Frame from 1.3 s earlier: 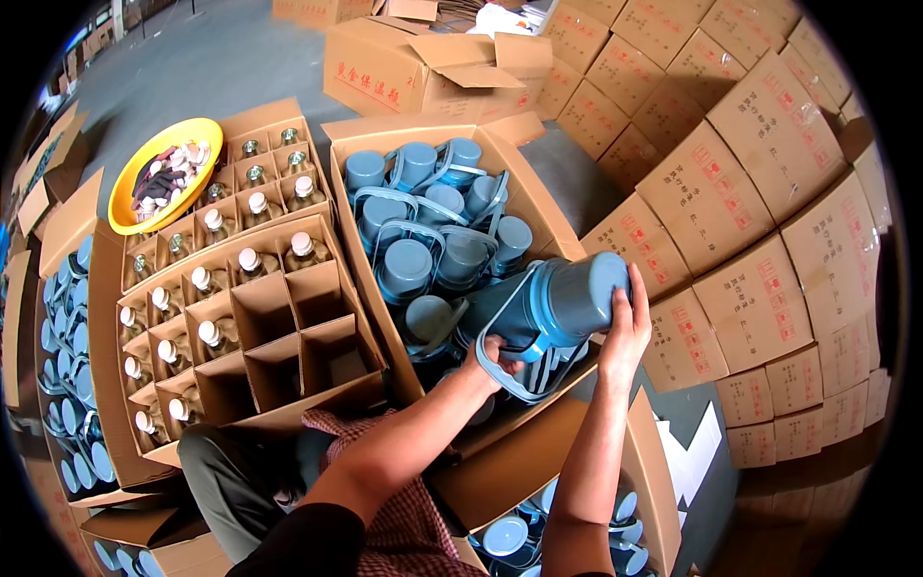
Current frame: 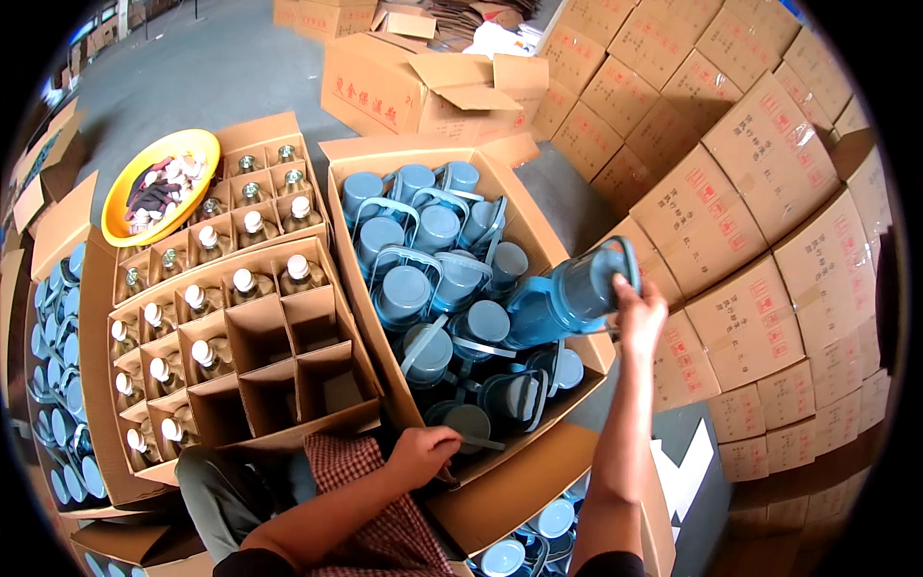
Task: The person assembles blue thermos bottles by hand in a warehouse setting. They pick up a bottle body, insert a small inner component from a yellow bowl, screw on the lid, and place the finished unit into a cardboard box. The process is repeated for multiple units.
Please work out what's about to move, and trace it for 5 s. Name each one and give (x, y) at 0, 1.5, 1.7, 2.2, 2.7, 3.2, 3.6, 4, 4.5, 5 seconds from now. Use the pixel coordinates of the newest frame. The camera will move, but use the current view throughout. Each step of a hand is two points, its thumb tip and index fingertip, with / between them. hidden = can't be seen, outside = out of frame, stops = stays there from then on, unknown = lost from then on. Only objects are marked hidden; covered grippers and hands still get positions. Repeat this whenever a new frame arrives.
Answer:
blue thermos bottle: (565, 300) (127, 546) (143, 557) (143, 557) (143, 557) (143, 557) (143, 557) (143, 557) (143, 557) (159, 568)
gray round thermos base cap: hidden (98, 464) (67, 440) (111, 388) (114, 369) (51, 426) (38, 447) (63, 390) (41, 428) (92, 495)
silver glass thermos liner: (209, 356) (209, 356) (209, 356) (223, 348) (56, 391) (40, 397) (82, 509) hidden hidden hidden
left hand: (458, 443)/(461, 441) (83, 496)/(81, 466) (59, 439)/(60, 422) (91, 398)/(109, 379) (118, 377)/(142, 353) (31, 382)/(44, 306) (49, 450)/(56, 448) (49, 403)/(51, 395) unknown
right hand: (620, 276)/(620, 284) (86, 386)/(85, 380) (111, 406)/(105, 387) (237, 356)/(224, 330) (87, 347)/(45, 312) (14, 258)/(49, 181) (119, 503)/(87, 473) (105, 498)/(89, 481) (130, 492)/(115, 486) (112, 447)/(116, 449)

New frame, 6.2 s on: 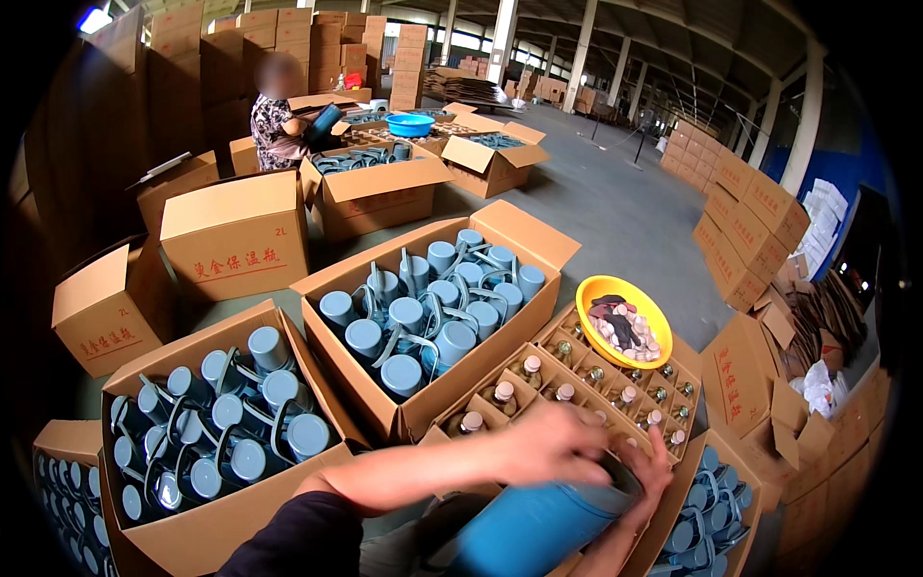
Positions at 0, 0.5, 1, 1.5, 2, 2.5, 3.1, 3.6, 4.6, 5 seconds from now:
blue thermos bottle: (537, 527) (526, 532) (524, 537) (537, 524) (537, 527) (545, 551) outside (498, 528) outside outside
gray round thermos base cap: (606, 483) (605, 486) (604, 490) (588, 471) (588, 473) (601, 498) (630, 562) (540, 445) (768, 560) hidden
left hand: (594, 481)/(578, 460) (620, 507)/(621, 486) (578, 504)/(585, 482) (563, 480)/(570, 466) (565, 480)/(571, 468) (573, 472)/(581, 472) (543, 541)/(543, 549) (466, 486)/(481, 496) (588, 546)/(593, 552) (533, 540)/(536, 547)
right hand: (678, 473)/(649, 431) (664, 484)/(636, 420) (668, 473)/(613, 435) (664, 496)/(595, 455) (656, 478)/(589, 472) (659, 524)/(610, 506) (631, 563)/(647, 559) outside unknown

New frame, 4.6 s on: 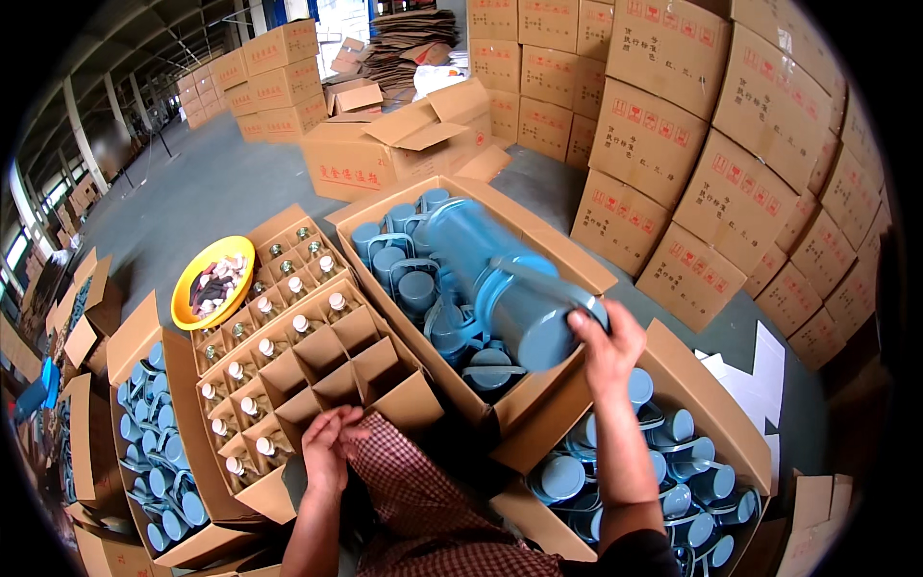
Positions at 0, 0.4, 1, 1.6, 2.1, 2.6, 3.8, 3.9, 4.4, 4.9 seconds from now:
blue thermos bottle: (498, 281) (543, 279) (518, 268) (518, 268) hidden hidden hidden hidden hidden hidden
blue thermos bottle: (454, 332) (454, 332) (474, 299) (422, 290) (320, 264) (258, 470) (281, 486) (270, 492) (246, 494) (292, 478)
gray round thermos base cap: hidden hidden hidden hidden (297, 285) (169, 482) (208, 451) (198, 462) (166, 475) (161, 449)
left hand: (332, 417)/(347, 410) (344, 450)/(353, 448) (342, 455)/(350, 453) (350, 450)/(352, 448) (328, 447)/(334, 443) (231, 466)/(231, 452) (208, 464)/(218, 444) (185, 465)/(200, 436) (142, 485)/(151, 438) (146, 453)/(149, 454)
right hand: (572, 316)/(582, 307) (543, 246)/(550, 238) (487, 285)/(484, 270) (425, 288)/(432, 277) (452, 186)/(466, 191) (380, 418)/(370, 437) (168, 471)/(186, 462) (160, 473)/(180, 469) (146, 447)/(134, 432) (203, 445)/(204, 465)

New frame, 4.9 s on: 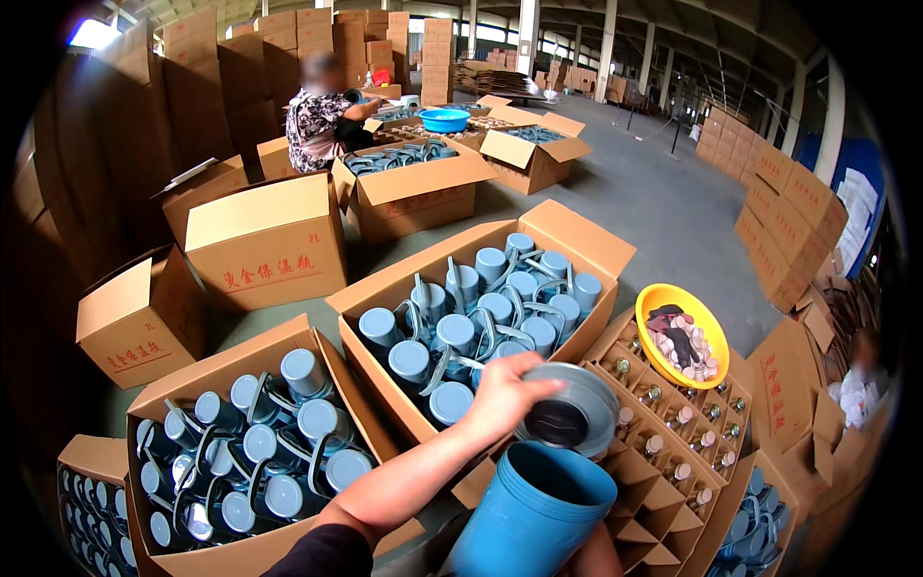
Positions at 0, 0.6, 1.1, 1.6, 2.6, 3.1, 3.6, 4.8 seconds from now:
blue thermos bottle: (531, 519) (531, 519) (531, 519) (531, 519) (531, 519) outside (516, 575) (502, 531)
gray round thermos base cap: (567, 410) (488, 420) (524, 441) (573, 351) (618, 447) (644, 536) (632, 535) (609, 504)
silver glass thermos liner: hidden hidden (614, 461) (669, 414) (608, 541) hidden hidden hidden
left hand: (550, 382)/(547, 384) (457, 410)/(481, 412) (511, 451)/(533, 458) (639, 353)/(674, 365) (580, 462)/(570, 408) outside/(642, 539) outside/(630, 542) (596, 546)/(606, 514)
right hand: (576, 452)/(536, 438) (546, 503)/(535, 476) (623, 466)/(646, 424) (698, 509)/(718, 438) (645, 528)/(640, 495) (708, 548)/(677, 527) (671, 565)/(655, 539) (677, 480)/(634, 495)

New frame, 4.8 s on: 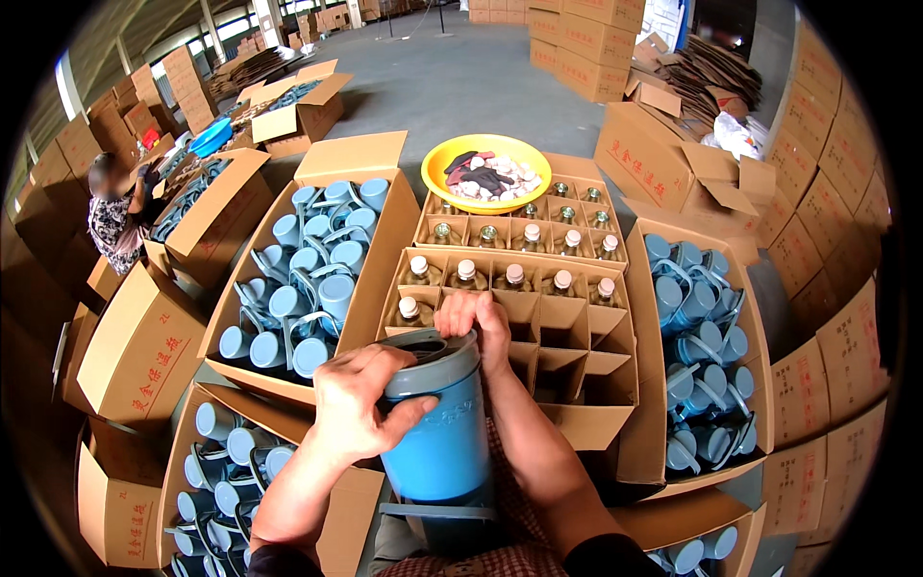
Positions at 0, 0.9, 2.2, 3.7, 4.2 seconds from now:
blue thermos bottle: (436, 433) (459, 443) (532, 465) (475, 433) (586, 400)
gray round thermos base cap: (424, 358) (485, 345) (567, 404) (434, 340) (532, 299)
left hand: (431, 403)/(409, 369) (504, 380)/(484, 358) (498, 409)/(520, 418) (412, 406)/(441, 410) (487, 384)/(514, 396)
right hand: (493, 295)/(467, 334) (517, 294)/(427, 298) (566, 402)/(593, 387) (562, 556)/(553, 534) (642, 512)/(641, 513)

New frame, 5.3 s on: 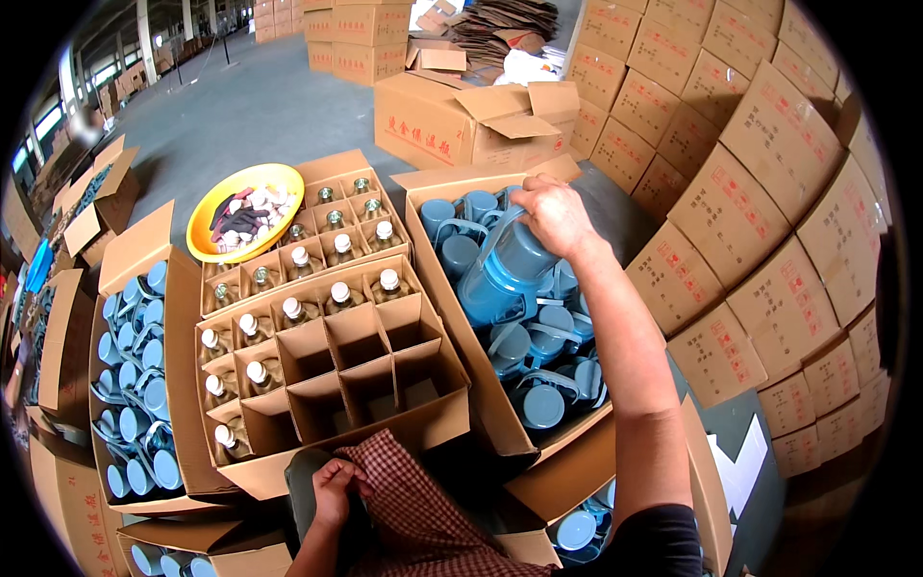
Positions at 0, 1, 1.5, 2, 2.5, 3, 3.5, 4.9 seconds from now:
blue thermos bottle: (508, 271) (487, 288) (486, 303) (486, 303) hidden hidden hidden hidden
blue thermos bottle: hidden hidden (522, 284) (531, 276) (405, 283) (287, 457) (299, 535) (223, 464)
gray round thermos base cap: hidden hidden hidden hidden (257, 261) (203, 359) (195, 517) (197, 370)
left hand: (348, 464)/(358, 474) (358, 464)/(366, 472) (360, 468)/(367, 474) (366, 462)/(375, 467) (308, 393)/(331, 374) (234, 450)/(252, 446) (284, 470)/(299, 466) (177, 369)/(180, 369)
right hand: (522, 220)/(518, 206) (482, 266)/(476, 267) (530, 293)/(511, 264) (561, 251)/(564, 239) (613, 315)/(611, 314) (432, 545)/(418, 547) (208, 551)/(166, 467) (343, 293)/(343, 275)

